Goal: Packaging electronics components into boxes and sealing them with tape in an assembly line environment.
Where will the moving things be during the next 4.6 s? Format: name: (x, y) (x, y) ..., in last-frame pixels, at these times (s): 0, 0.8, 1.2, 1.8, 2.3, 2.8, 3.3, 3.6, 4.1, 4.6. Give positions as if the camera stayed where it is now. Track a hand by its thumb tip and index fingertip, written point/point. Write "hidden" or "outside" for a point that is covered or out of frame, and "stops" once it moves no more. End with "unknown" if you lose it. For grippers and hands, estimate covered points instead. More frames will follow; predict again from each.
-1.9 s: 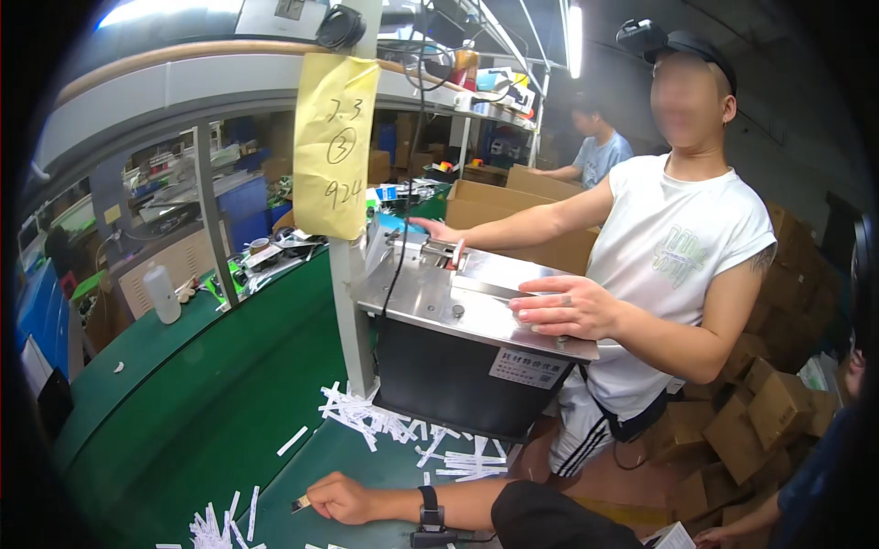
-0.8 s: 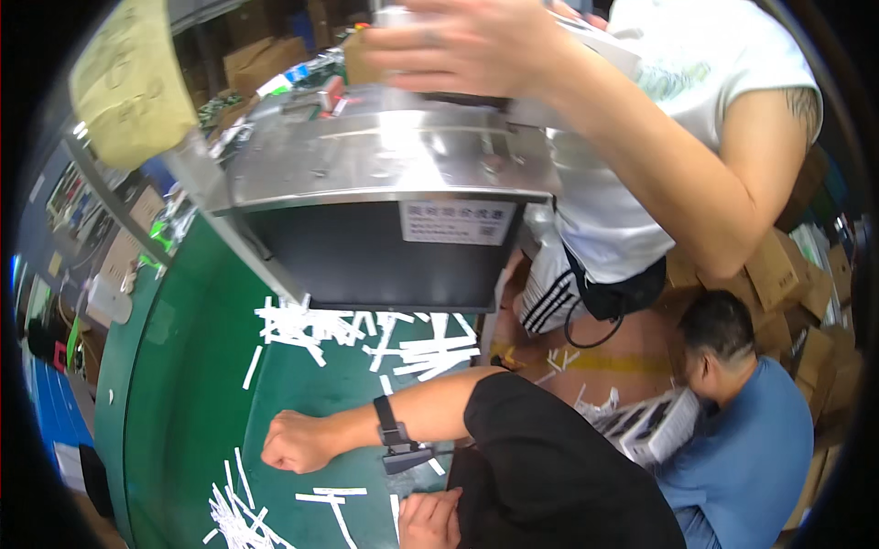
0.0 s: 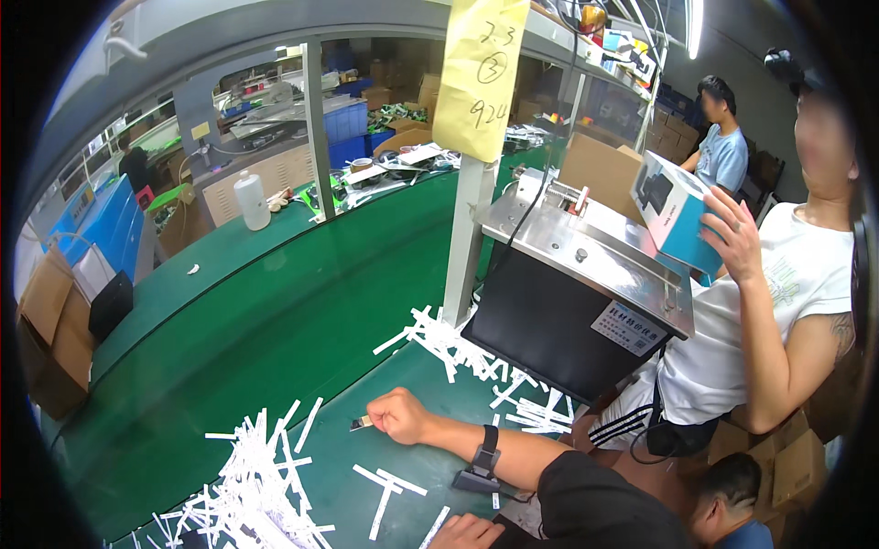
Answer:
small blade with yellow taped handle: (363, 423) (369, 420) (373, 417) (374, 416) (369, 416) (360, 417) (357, 418) (359, 418) (371, 418) (387, 408)
left hand: (485, 543)/(500, 528) (484, 544)/(498, 528) (487, 545)/(500, 528) (487, 546)/(500, 528) (481, 546)/(496, 531) (473, 540)/(487, 529) (474, 541)/(488, 530) (474, 541)/(488, 530) (482, 545)/(496, 531) (506, 532)/(504, 524)
right hand: (383, 418)/(383, 424) (389, 436)/(390, 442) (386, 438)/(392, 446) (385, 445)/(390, 450) (374, 446)/(380, 448) (360, 448)/(363, 450) (361, 449)/(365, 451) (361, 449)/(365, 451) (374, 455)/(379, 456) (405, 434)/(403, 441)

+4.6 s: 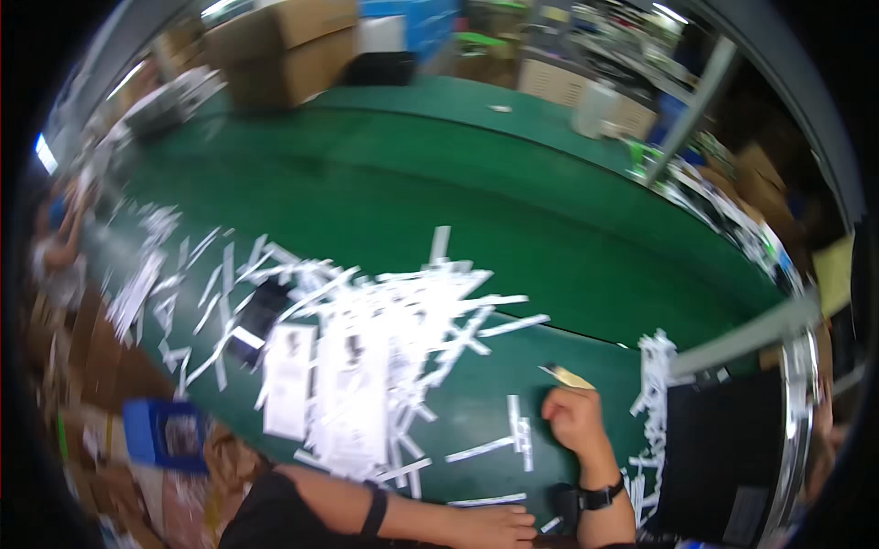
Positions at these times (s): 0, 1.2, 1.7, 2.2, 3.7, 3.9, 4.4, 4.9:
small blade with yellow taped handle: (567, 377) (568, 363) (565, 374) (546, 366) (563, 367) stops
white folded instruction leaflet: (288, 380) (288, 380) (290, 351) (240, 324) (338, 375) stops
left hand: (507, 546)/(515, 540) (287, 400)/(263, 379) (289, 392)/(276, 376) (249, 374)/(219, 335) (367, 409)/(346, 380) (354, 409)/(331, 380) (351, 413)/(336, 391) (350, 413)/(338, 392)
right hand: (554, 409)/(548, 413) (566, 388)/(553, 395) (549, 399)/(542, 402) (521, 389)/(519, 392) (556, 389)/(549, 392) stops

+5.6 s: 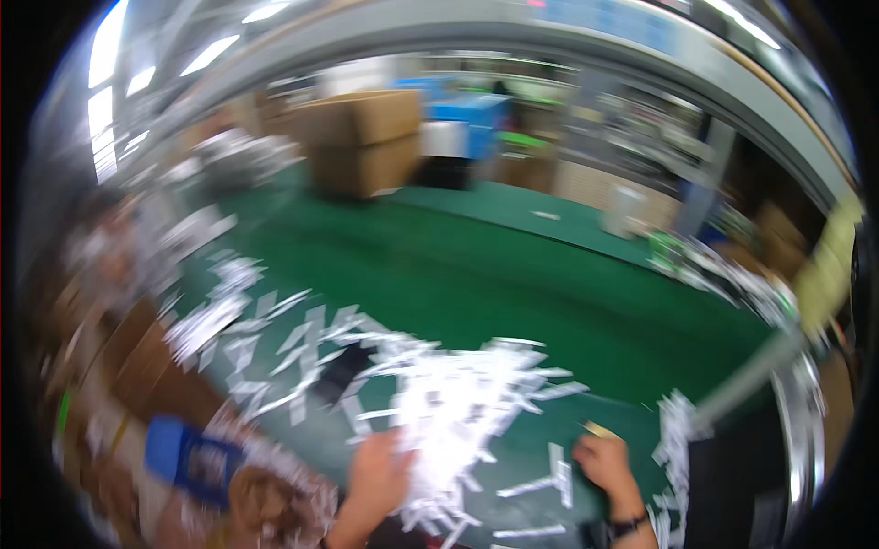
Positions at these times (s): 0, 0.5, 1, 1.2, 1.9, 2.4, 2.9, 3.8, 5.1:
white and teal microphone box: hidden (694, 437) (694, 437) (694, 437) (620, 450) (611, 445) (622, 452) (562, 450) (610, 461)
left hand: (408, 456)/(397, 435) outside outside outside outside (540, 511)/(530, 448) (586, 484)/(619, 470) (521, 486)/(518, 418) (470, 456)/(434, 411)
right hand: (576, 452)/(575, 454) (564, 450)/(563, 453) (714, 445)/(641, 482) (679, 460)/(614, 494) (634, 532)/(611, 524) (632, 484)/(613, 464) (666, 478)/(655, 448) (608, 521)/(627, 419) (739, 488)/(736, 447)

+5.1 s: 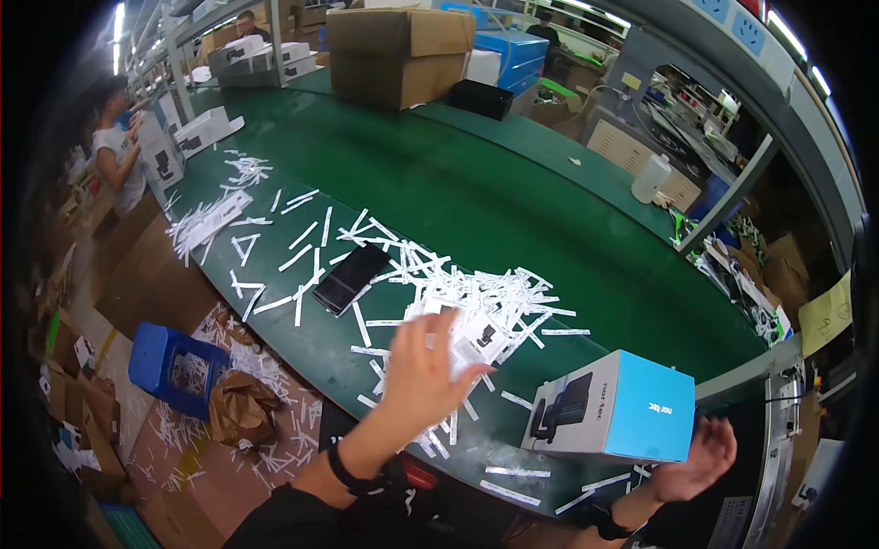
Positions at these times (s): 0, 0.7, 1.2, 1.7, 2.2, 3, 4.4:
small blade with yellow taped handle: hidden hidden (647, 398) (596, 376) (702, 444) (651, 524) hidden
white and teal microphone box: (611, 409) (599, 392) (298, 233) (504, 378) (630, 418) (571, 481) (549, 512)
left hand: (484, 372)/(460, 317) (492, 419)/(489, 318) (257, 342)/(264, 283) (417, 427)/(432, 368) (583, 502)/(592, 317) outside/(596, 472) outside
right hand: (720, 473)/(724, 432) (611, 494)/(633, 488) (485, 533)/(545, 496) (586, 377)/(600, 373) (676, 439)/(676, 434) (613, 540)/(635, 526) outside

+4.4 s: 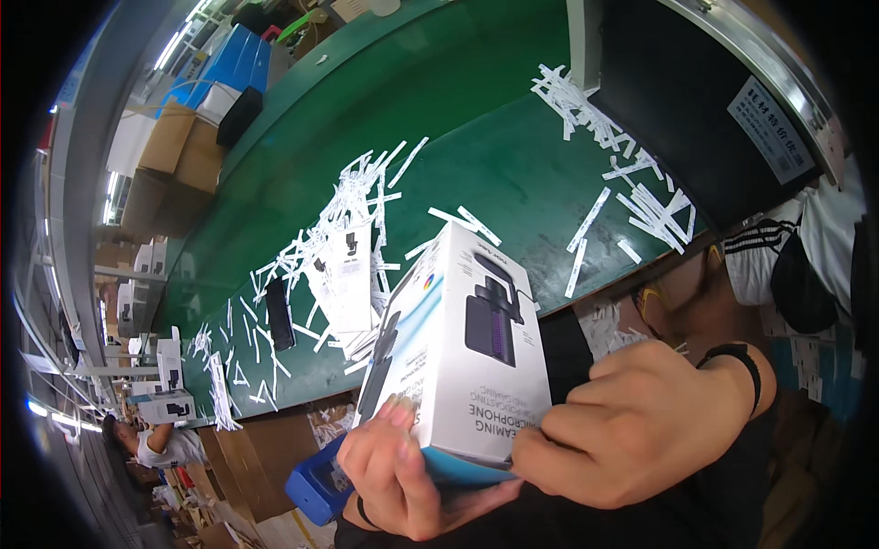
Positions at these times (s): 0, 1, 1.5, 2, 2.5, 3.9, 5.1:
small blade with yellow taped handle: hidden (488, 480) (490, 464) (492, 451) (532, 432) (491, 132) (524, 119)
white and teal microphone box: (456, 354) (455, 349) (461, 339) (449, 328) (440, 339) (456, 242) (426, 164)
left hand: (512, 456)/(403, 441) (512, 467)/(417, 446) (493, 449)/(449, 452) (485, 439)/(462, 431) (486, 433)/(473, 420) (461, 201)/(451, 129) (402, 230)/(352, 115)
right hand: (555, 451)/(570, 437) (500, 478)/(531, 503) (506, 467)/(534, 490) (512, 454)/(542, 464) (531, 443)/(541, 427) (460, 144)/(456, 161) (478, 118)/(486, 103)

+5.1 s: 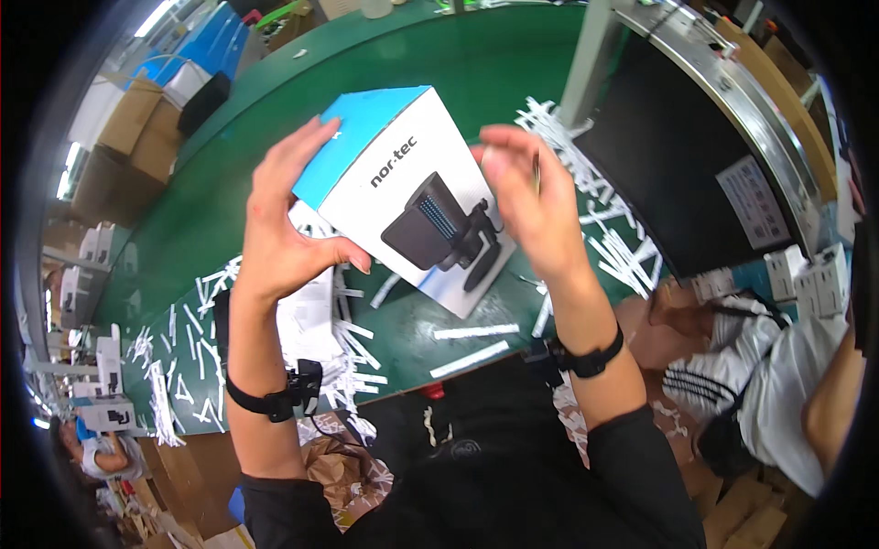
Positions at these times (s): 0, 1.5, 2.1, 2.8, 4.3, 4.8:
small blade with yellow taped handle: (536, 172) (502, 286) (514, 287) (538, 291) hidden (468, 371)
white and teal microphone box: (412, 196) (394, 243) (393, 275) (410, 290) (443, 301) (421, 311)
left hand: (380, 267)/(342, 129) (412, 348)/(374, 247) (332, 305)/(283, 237) (413, 390)/(348, 198) (489, 372)/(422, 266) (492, 381)/(410, 281)
right hand: (482, 158)/(486, 139) (457, 297)/(466, 248) (471, 403)/(483, 221) (510, 349)/(510, 278) (519, 364)/(544, 353) (477, 384)/(487, 362)

